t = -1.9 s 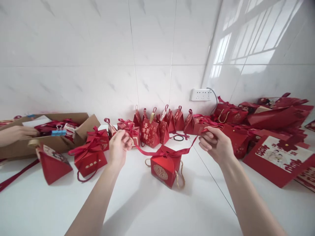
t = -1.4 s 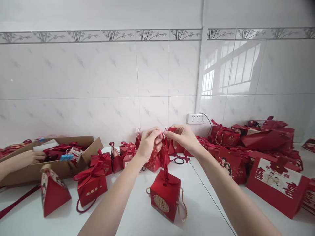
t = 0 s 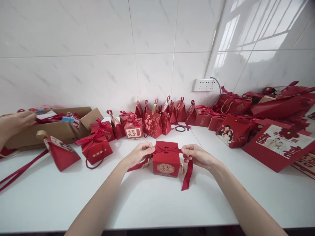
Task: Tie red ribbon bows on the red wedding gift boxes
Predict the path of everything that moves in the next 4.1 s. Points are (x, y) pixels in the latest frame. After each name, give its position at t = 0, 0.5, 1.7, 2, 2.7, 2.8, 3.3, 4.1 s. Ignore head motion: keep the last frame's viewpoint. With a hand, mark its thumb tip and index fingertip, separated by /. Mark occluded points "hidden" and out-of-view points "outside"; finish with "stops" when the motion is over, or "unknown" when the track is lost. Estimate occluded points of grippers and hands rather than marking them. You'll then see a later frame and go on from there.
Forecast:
red gift box with gold emblem, gold rope handles and ribbon: (166, 160) (168, 163) (168, 164) (168, 163) (169, 163) (169, 164) stops
left hand: (156, 149)/(149, 154) (158, 151)/(151, 157) (168, 140)/(163, 147) (169, 138)/(169, 139) (165, 148)/(166, 151) (166, 149)/(167, 152) (168, 145)/(169, 153) (164, 146)/(166, 151)
right hand: (180, 151)/(185, 156) (182, 147)/(185, 154) (168, 148)/(165, 149) (168, 147)/(165, 151) (170, 145)/(174, 148) (170, 146)/(173, 149) (173, 146)/(173, 146) (177, 146)/(174, 149)

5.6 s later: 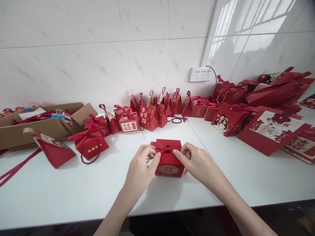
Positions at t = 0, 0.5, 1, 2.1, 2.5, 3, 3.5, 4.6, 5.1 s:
red gift box with gold emblem, gold rope handles and ribbon: (169, 159) (168, 159) (169, 159) (172, 165) (164, 175) (164, 174) (166, 171) (164, 170) (163, 170)
left hand: (157, 153)/(156, 159) (158, 150)/(153, 160) (157, 151)/(151, 161) (165, 146)/(163, 143) (142, 138)/(143, 140) (152, 170)/(149, 156) (153, 168)/(158, 161) (149, 151)/(146, 156) (156, 147)/(153, 152)
right hand: (175, 150)/(184, 159) (178, 148)/(180, 148) (183, 149)/(188, 147) (186, 169)/(182, 152) (190, 179)/(183, 176) (183, 179)/(178, 172) (172, 188)/(169, 193) (167, 190)/(166, 194) (179, 154)/(186, 171)

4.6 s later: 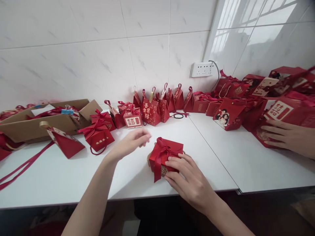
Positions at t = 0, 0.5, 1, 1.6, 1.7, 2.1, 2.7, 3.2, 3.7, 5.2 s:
red gift box with gold emblem, gold rope handles and ribbon: (165, 158) (164, 158) (161, 158) (160, 161) (162, 160) (161, 163) (162, 165) (162, 163) (162, 163) (140, 181)
left hand: (152, 141)/(149, 146) (158, 139)/(155, 144) (149, 148)/(145, 152) (145, 152)/(143, 156) (145, 153)/(143, 156) (155, 150)/(160, 151) (166, 151)/(165, 154) (165, 149)/(161, 156) (164, 150)/(159, 156) (134, 161)/(132, 161)
right hand: (168, 174)/(167, 178) (180, 145)/(186, 160) (173, 146)/(181, 156) (174, 146)/(178, 155) (175, 146)/(178, 154) (176, 151)/(180, 163) (171, 164)/(179, 178) (174, 166)/(184, 183) (178, 170)/(188, 186) (147, 162)/(159, 170)

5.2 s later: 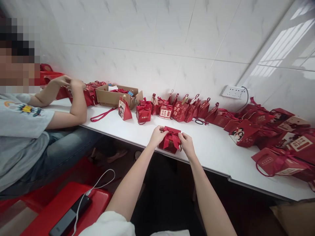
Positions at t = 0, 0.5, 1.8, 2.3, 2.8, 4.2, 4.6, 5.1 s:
red gift box with gold emblem, gold rope handles and ribbon: (170, 140) (170, 139) (163, 137) (118, 120) (122, 117) stops
small red gift box with gold lettering, red cord handle and ribbon: (144, 115) (144, 115) (144, 115) (144, 115) (144, 115) (176, 120) stops
left hand: (168, 130)/(166, 130) (168, 124)/(162, 130) (158, 142)/(152, 123) (129, 122)/(108, 119) (149, 119)/(135, 111) (175, 124)/(171, 112) (178, 122)/(174, 114) (177, 124)/(176, 116)
right hand: (177, 131)/(182, 139) (177, 130)/(182, 138) (184, 136)/(182, 144) unknown

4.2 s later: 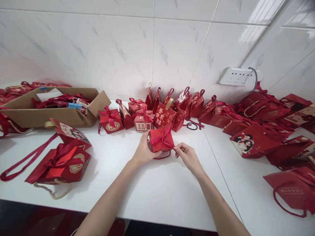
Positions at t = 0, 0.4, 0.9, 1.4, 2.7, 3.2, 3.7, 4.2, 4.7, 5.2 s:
small red gift box with gold lettering, red cord handle and ribbon: (161, 141) (161, 143) (162, 152) (163, 155) (160, 162) (160, 162) (161, 162) (162, 163) stops
left hand: (161, 151)/(151, 130) (163, 151)/(156, 134) (161, 166)/(159, 139) (137, 130)/(137, 134) (148, 145)/(152, 143) (159, 154)/(160, 156) (157, 149)/(159, 154) (162, 152)/(163, 154) (160, 143)/(157, 147) (160, 139)/(163, 132)
right hand: (174, 146)/(176, 152) (168, 154)/(173, 161) (195, 172)/(198, 177) (230, 128)/(230, 138) (174, 152)/(171, 154) (166, 153)/(164, 156) (166, 155)/(165, 158) (169, 155)/(168, 158) (179, 143)/(185, 151) (178, 123)/(178, 138)

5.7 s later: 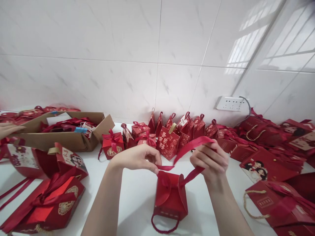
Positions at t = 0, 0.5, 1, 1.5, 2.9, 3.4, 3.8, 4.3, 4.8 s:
small red gift box with gold lettering, red cord handle and ribbon: (170, 196) (169, 195) (165, 197) (158, 199) (161, 198) stops
left hand: (162, 175)/(160, 170) (167, 140)/(165, 147) (180, 147)/(170, 152) (160, 137)/(159, 140) (169, 142)/(176, 139) (172, 144)/(174, 151) (176, 146)/(175, 156) (171, 140)/(177, 147) (167, 136)/(174, 145)
right hand: (205, 139)/(205, 155) (203, 162)/(200, 168) (192, 155)/(189, 159) (157, 172)/(157, 176) (171, 157)/(166, 154) (169, 152)/(169, 159) (172, 151)/(179, 158) (179, 151)/(178, 152) (176, 158)/(171, 160)

